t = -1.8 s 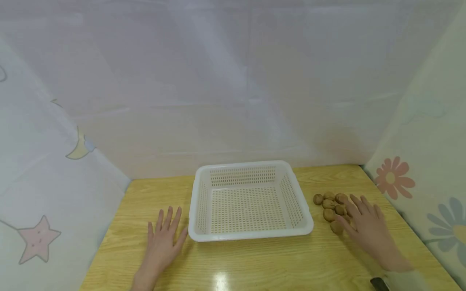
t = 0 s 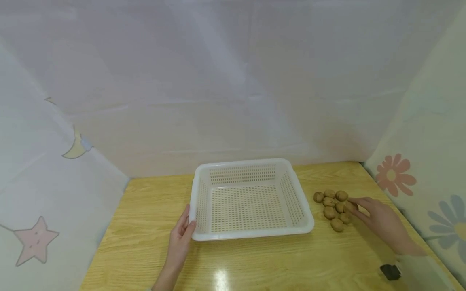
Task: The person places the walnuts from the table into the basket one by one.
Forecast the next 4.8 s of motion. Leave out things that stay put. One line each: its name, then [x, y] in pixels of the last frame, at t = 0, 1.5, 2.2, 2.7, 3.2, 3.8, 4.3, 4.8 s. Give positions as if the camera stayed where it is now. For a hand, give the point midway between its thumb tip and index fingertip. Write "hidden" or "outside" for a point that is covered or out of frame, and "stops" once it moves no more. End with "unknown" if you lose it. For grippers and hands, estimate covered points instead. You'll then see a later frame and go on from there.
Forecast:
brown walnut: [350, 205] [268, 175] [233, 176] [227, 189] [226, 194] stops
right hand: [357, 208] [272, 176] [237, 178] [231, 191] [230, 194] [241, 182] [267, 185] [303, 190]

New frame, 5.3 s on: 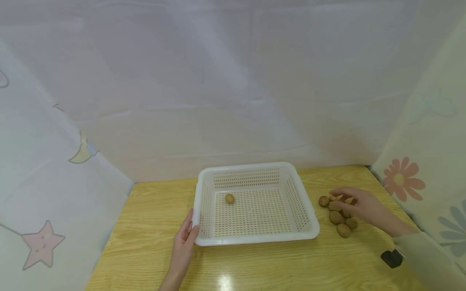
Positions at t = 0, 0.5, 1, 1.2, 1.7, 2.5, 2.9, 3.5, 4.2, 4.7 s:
brown walnut: [348, 200] [348, 200] [347, 199] [347, 199] [348, 199] [328, 189] [310, 183] [267, 178] [242, 187] [239, 196]
right hand: [338, 200] [356, 200] [353, 199] [353, 199] [355, 198] [335, 189] [315, 185] [272, 180] [246, 189] [243, 197]

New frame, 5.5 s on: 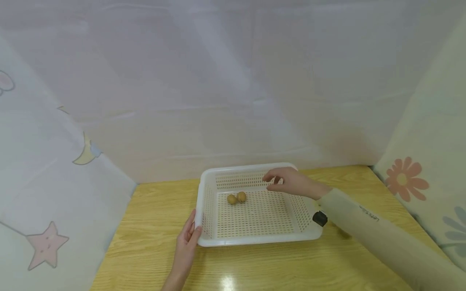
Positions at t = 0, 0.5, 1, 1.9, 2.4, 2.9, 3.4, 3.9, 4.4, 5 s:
brown walnut: [349, 213] [349, 213] [349, 213] [349, 212] [351, 208] [335, 196] [305, 186] [269, 179] [251, 187] [252, 195]
right hand: [270, 186] [309, 192] [339, 200] [355, 211] [357, 208] [341, 197] [311, 187] [274, 180] [254, 188] [254, 196]

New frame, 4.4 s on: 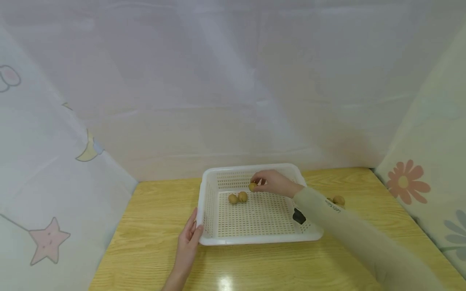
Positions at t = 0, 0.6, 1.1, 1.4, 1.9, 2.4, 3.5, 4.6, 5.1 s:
brown walnut: [339, 200] [339, 200] [339, 200] hidden hidden hidden [338, 198] [328, 189] [302, 182]
right hand: [256, 188] [256, 196] [259, 190] [269, 186] [309, 190] [337, 195] [342, 197] [333, 189] [307, 183]

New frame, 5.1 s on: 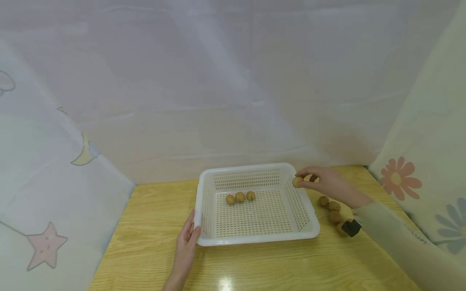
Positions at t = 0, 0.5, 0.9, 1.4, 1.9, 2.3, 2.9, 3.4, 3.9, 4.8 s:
brown walnut: [298, 182] [270, 179] [259, 182] [260, 194] stops
right hand: [302, 182] [274, 180] [262, 183] [262, 195] [260, 191] [271, 184] [309, 186] [331, 196] [329, 200] [327, 199]

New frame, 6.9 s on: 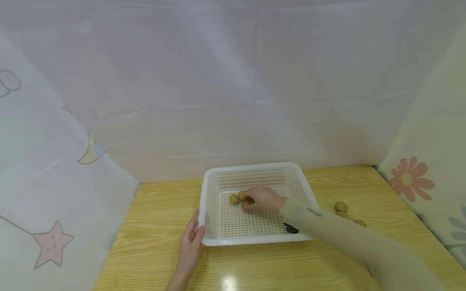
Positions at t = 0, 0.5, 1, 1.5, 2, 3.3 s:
right hand: [251, 208] [251, 203] [270, 189] [310, 195] [346, 213] [361, 216]

